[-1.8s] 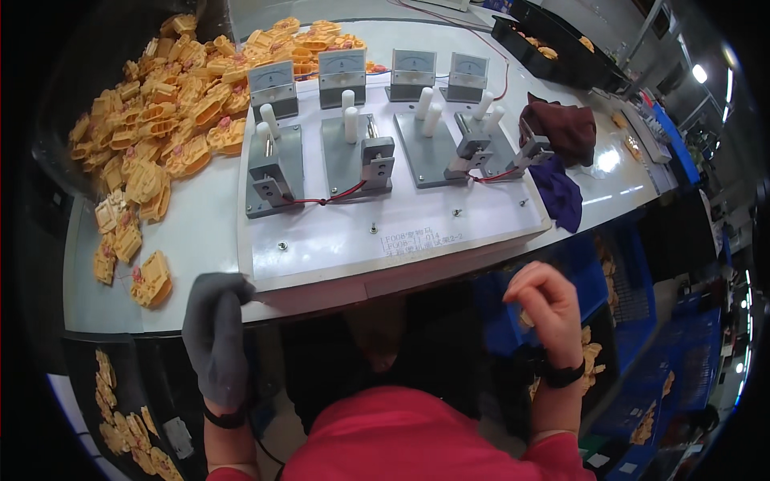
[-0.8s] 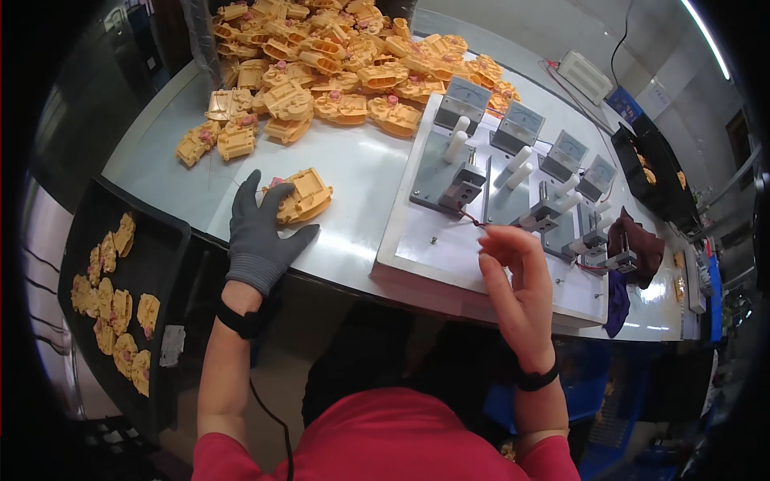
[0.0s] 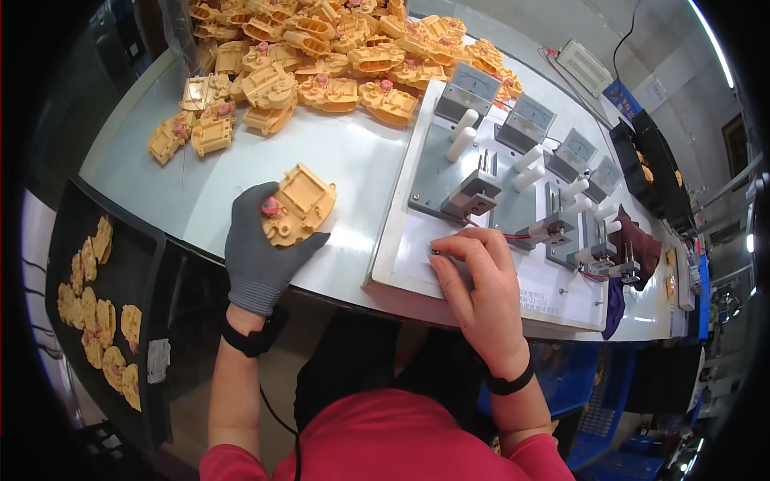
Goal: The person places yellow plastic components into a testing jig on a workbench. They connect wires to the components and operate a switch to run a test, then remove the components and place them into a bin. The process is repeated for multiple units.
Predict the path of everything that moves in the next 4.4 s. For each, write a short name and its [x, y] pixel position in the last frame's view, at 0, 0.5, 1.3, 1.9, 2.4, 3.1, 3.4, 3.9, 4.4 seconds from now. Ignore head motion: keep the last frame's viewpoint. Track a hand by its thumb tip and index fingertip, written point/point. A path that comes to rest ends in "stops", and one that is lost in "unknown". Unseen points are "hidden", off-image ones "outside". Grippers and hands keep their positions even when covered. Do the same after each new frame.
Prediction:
yellow plastic gearbox: [297, 206] [319, 181] [371, 111] [492, 116] [476, 134] [468, 138] stops
gray sliding jig clamp: [473, 196] [473, 196] [471, 218] [473, 214] [472, 197] stops
left hand: [317, 234]/[273, 187] [279, 182]/[300, 158] [342, 88]/[356, 100] [488, 126]/[489, 85] [475, 142]/[473, 118] [362, 246]/[370, 221] [366, 246]/[372, 220] [374, 248]/[382, 224] [365, 241]/[371, 219]
right hand: [437, 263]/[444, 250] [463, 241]/[501, 196] [445, 251]/[459, 213] [446, 253]/[462, 216] [449, 248]/[468, 207] [435, 262]/[441, 254] [437, 260]/[441, 251] [445, 257]/[452, 252] [438, 250]/[446, 249]

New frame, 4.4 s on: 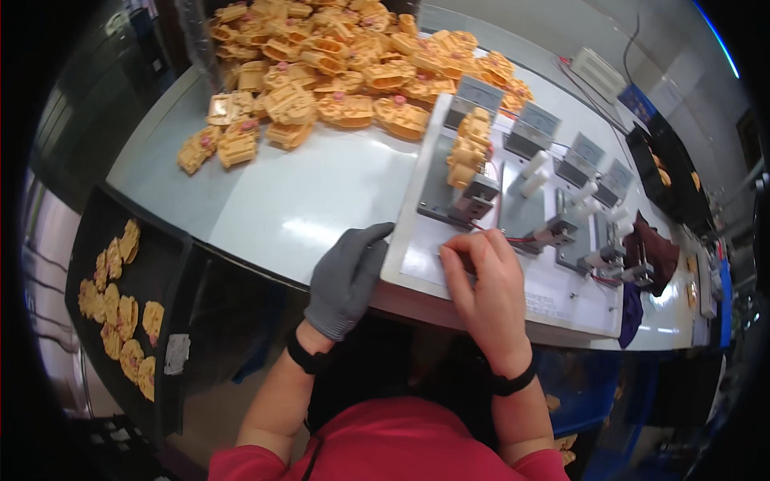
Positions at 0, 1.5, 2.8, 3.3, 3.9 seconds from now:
yellow plastic gearbox: [289, 105] [310, 97] [435, 122] [431, 116] [451, 131]
left hand: [379, 246]/[385, 227] [256, 99]/[298, 85] [384, 96]/[445, 130] [379, 99]/[449, 136] [420, 102]/[442, 118]
right hand: [448, 256]/[455, 254] [471, 273]/[475, 261] [535, 260]/[554, 226] stops

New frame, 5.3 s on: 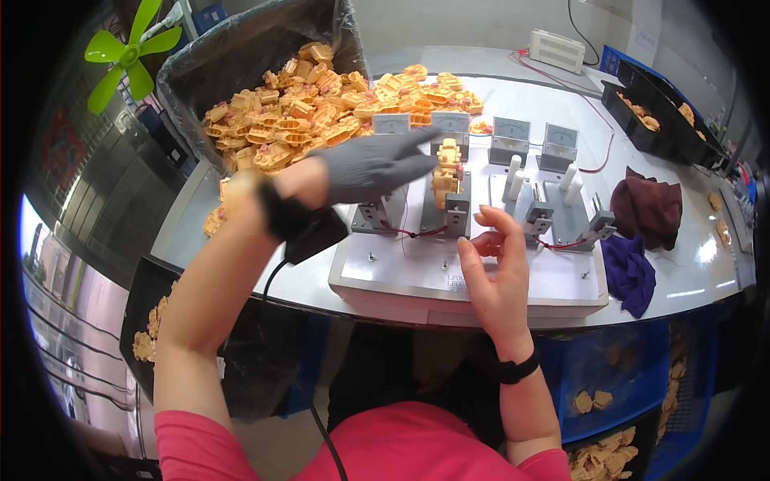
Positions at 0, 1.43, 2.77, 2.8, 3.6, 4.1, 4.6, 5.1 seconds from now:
yellow plastic gearbox: hidden [307, 240] [410, 198] [410, 194] [408, 145] [420, 145] [478, 118] [522, 172]
left hand: [434, 166]/[431, 132] [310, 236]/[289, 208] [356, 192]/[381, 174] [342, 176]/[381, 169] [359, 142]/[379, 139] [381, 112]/[406, 133] [463, 125]/[481, 97] [502, 203]/[537, 180]
right hand: [459, 246]/[476, 217] [460, 255]/[463, 253] [543, 237]/[551, 216] [538, 238]/[547, 217] [534, 244]/[544, 215] [531, 247]/[542, 216] [521, 255]/[532, 235] [525, 256]/[539, 234]

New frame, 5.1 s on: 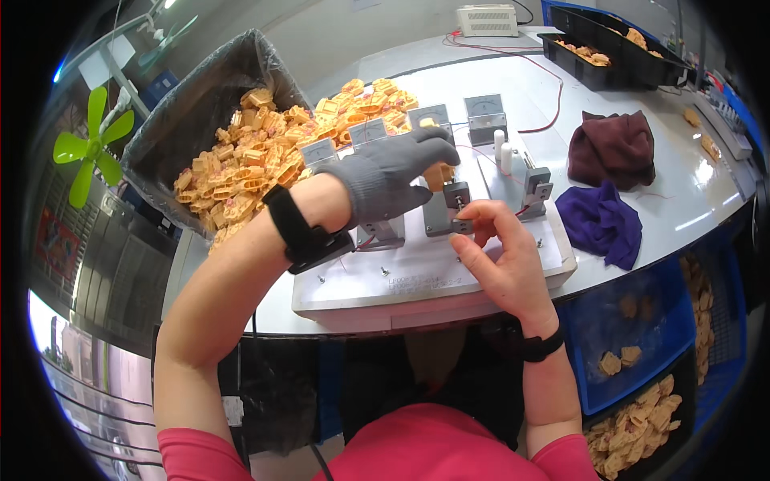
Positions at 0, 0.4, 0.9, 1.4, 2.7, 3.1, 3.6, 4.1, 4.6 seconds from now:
left hand: [422, 196]/[455, 161] [376, 241]/[402, 164] [288, 297]/[286, 281] [308, 296]/[309, 285] stops
right hand: [453, 243]/[464, 216] [477, 220]/[484, 209] [471, 250]/[472, 246] [480, 260]/[480, 254] stops

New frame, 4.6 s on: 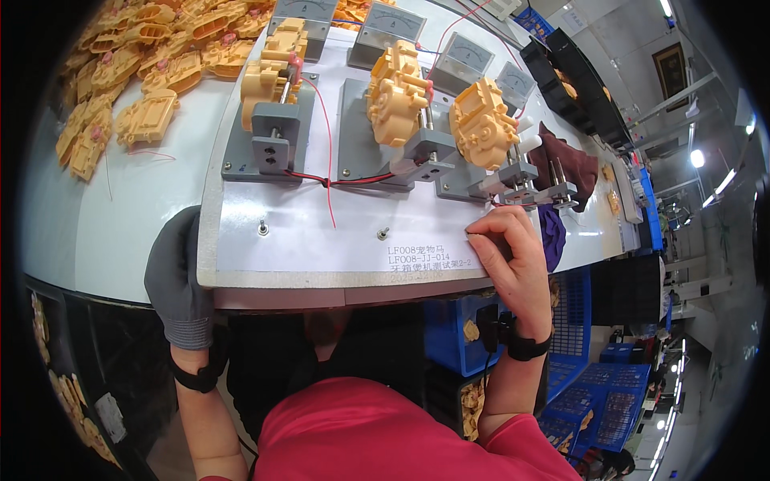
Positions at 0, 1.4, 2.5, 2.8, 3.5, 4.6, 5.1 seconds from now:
left hand: [196, 235]/[195, 212] [204, 231]/[202, 211] [205, 223]/[201, 207] [208, 222]/[205, 207] [206, 228]/[204, 212] [247, 247]/[247, 231] [229, 257]/[229, 245]
right hand: [473, 240]/[475, 230] [481, 235]/[483, 229] outside [420, 244]/[414, 227] [400, 240]/[401, 229] [409, 252]/[424, 240] [408, 268]/[428, 251]

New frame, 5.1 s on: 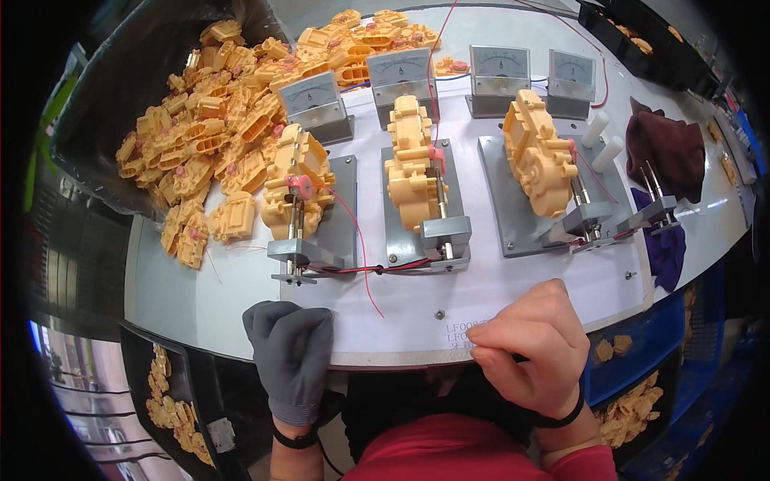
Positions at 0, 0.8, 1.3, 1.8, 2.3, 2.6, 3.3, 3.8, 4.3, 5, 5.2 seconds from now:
left hand: [319, 329]/[316, 320] [315, 328]/[313, 316] [313, 325]/[313, 315] [325, 317]/[318, 308] [321, 317]/[319, 306] [329, 315]/[322, 305] [331, 313]/[326, 304] [337, 313]/[331, 303] [376, 309]/[362, 303] [371, 316]/[359, 309] [372, 310]/[358, 310]

